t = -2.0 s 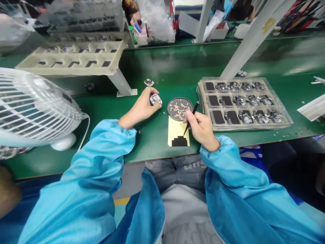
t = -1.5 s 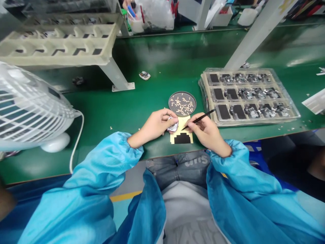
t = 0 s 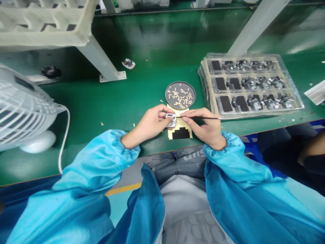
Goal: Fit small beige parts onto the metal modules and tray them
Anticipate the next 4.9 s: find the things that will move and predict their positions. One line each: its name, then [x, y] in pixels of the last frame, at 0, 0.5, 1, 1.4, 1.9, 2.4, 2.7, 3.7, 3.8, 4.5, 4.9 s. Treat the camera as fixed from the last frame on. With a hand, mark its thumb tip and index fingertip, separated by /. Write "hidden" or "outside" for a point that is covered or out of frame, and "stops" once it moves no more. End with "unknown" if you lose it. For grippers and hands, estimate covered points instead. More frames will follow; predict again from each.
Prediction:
black tweezers: [198, 117] [199, 120] [199, 117] [200, 117] [199, 120] [203, 120] [203, 120] [210, 117] [210, 120] [214, 119] [266, 73]
left hand: [174, 119]/[174, 115] [174, 119]/[174, 115] [177, 120]/[177, 116] [176, 120]/[176, 115] [177, 119]/[176, 115] [176, 115]/[178, 111] [178, 115]/[184, 114] [176, 115]/[180, 108] [176, 116]/[178, 105] [173, 112]/[174, 106] [178, 116]/[174, 110]
right hand: [184, 121]/[186, 117] [184, 122]/[186, 119] [185, 121]/[187, 117] [187, 121]/[189, 118] [184, 123]/[186, 120] [186, 124]/[190, 117] [184, 125]/[187, 119] [192, 120]/[198, 116] [190, 121]/[196, 117] [210, 122]/[205, 120] [253, 79]/[258, 76]

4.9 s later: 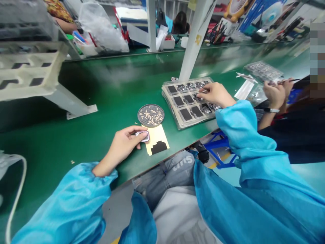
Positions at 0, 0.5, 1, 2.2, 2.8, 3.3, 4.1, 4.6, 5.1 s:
black tweezers: [204, 90] [186, 102] [152, 122] [154, 120] [154, 121] [153, 123] [152, 124] [157, 123] [151, 130]
small square metal module housing: [143, 136] [138, 137] [131, 130] [137, 127] [137, 128] stops
small black and silver screen module: [199, 94] [178, 103] [139, 125] [142, 126] [141, 126] [143, 127] hidden hidden hidden
left hand: [150, 133]/[148, 129] [145, 128]/[146, 129] [134, 126]/[138, 120] [144, 132]/[141, 121] [144, 131]/[142, 122] [145, 131]/[145, 124] [144, 131]/[144, 125] [142, 131]/[144, 125] [141, 132]/[145, 125]
right hand: [199, 95]/[202, 92] [175, 108]/[180, 104] [142, 130]/[148, 133] [143, 130]/[147, 122] [143, 131]/[146, 124] [143, 132]/[145, 128] [143, 131]/[146, 125] [148, 127]/[149, 125] [145, 133]/[143, 131]

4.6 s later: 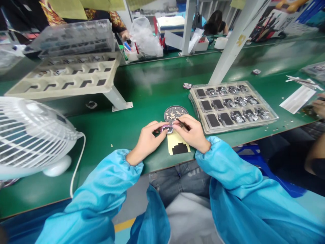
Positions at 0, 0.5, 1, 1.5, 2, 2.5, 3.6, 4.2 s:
black tweezers: [183, 124] [176, 130] [179, 117] [207, 138] [195, 131] [193, 132] stops
small square metal module housing: [167, 127] [166, 128] [153, 115] [138, 96] stops
small square metal module housing: [187, 86] [187, 86] [187, 86] [187, 86] [174, 93] [172, 137] stops
left hand: [167, 130]/[170, 124] [167, 131]/[170, 125] [152, 115]/[150, 110] [174, 91]/[168, 85] [175, 101]/[173, 91] [172, 143]/[178, 131] [172, 135]/[174, 130] [171, 134]/[175, 130]
right hand: [174, 127]/[175, 125] [170, 133]/[168, 130] [177, 119]/[175, 117] [202, 140]/[194, 143] [189, 137]/[189, 134] [187, 136]/[187, 134] [183, 134]/[182, 132] [183, 135]/[181, 132]

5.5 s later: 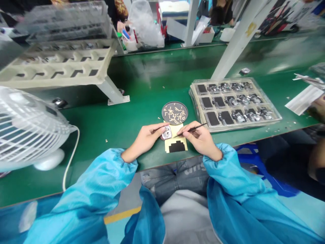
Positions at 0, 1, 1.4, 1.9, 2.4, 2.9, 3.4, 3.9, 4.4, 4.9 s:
black tweezers: [191, 129] [240, 90] [175, 123] [173, 121] [175, 121] [173, 121] [174, 122] [175, 122] [176, 124] [176, 127]
small square metal module housing: [166, 132] [164, 132] [159, 131] [162, 127] [164, 127] [164, 126] [164, 128] stops
small black and silver screen module: hidden [232, 89] [162, 128] [163, 124] [165, 125] [165, 126] [165, 127] [165, 128] hidden hidden
left hand: [166, 128]/[168, 124] [168, 127]/[165, 125] [159, 122]/[162, 122] [162, 129]/[164, 120] [167, 133]/[165, 120] [167, 133]/[166, 121] [169, 131]/[169, 127] [170, 132]/[168, 128] [165, 130]/[166, 127] [164, 132]/[167, 128]
right hand: [184, 133]/[185, 132] [228, 97]/[232, 95] [166, 132]/[168, 130] [163, 129]/[170, 133] [165, 128]/[172, 134] [164, 131]/[168, 126] [163, 131]/[169, 130] [164, 133]/[169, 129] [167, 129]/[167, 125] [169, 130]/[168, 129]

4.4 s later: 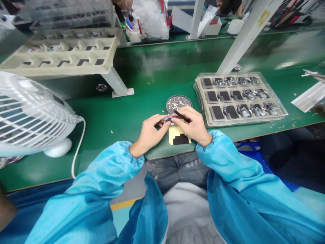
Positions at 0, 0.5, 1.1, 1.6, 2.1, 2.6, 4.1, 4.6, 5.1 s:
black tweezers: [182, 116] [182, 119] [175, 123] [182, 105] [191, 135] [191, 133] [189, 129] [193, 127] [194, 129]
small square metal module housing: [169, 119] [167, 122] [163, 123] [154, 93] [135, 90] stops
left hand: [171, 122]/[172, 119] [169, 124]/[172, 121] [167, 123]/[170, 121] [153, 93]/[154, 93] [144, 106]/[142, 96] [122, 141]/[116, 133] unknown
right hand: [173, 121]/[173, 117] [175, 122]/[174, 121] [171, 125]/[169, 123] [179, 108]/[179, 109] [187, 134]/[184, 132] [190, 137]/[190, 134] [191, 130]/[193, 135] [192, 127]/[196, 134] [190, 131]/[193, 133]

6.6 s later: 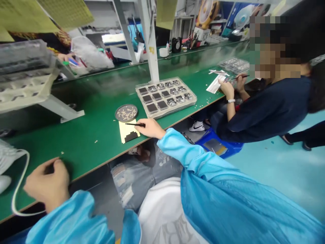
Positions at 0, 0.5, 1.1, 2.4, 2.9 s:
left hand: [60, 161]/[54, 158] [58, 162]/[58, 161] [56, 168]/[59, 172] [13, 66]/[16, 71] unknown

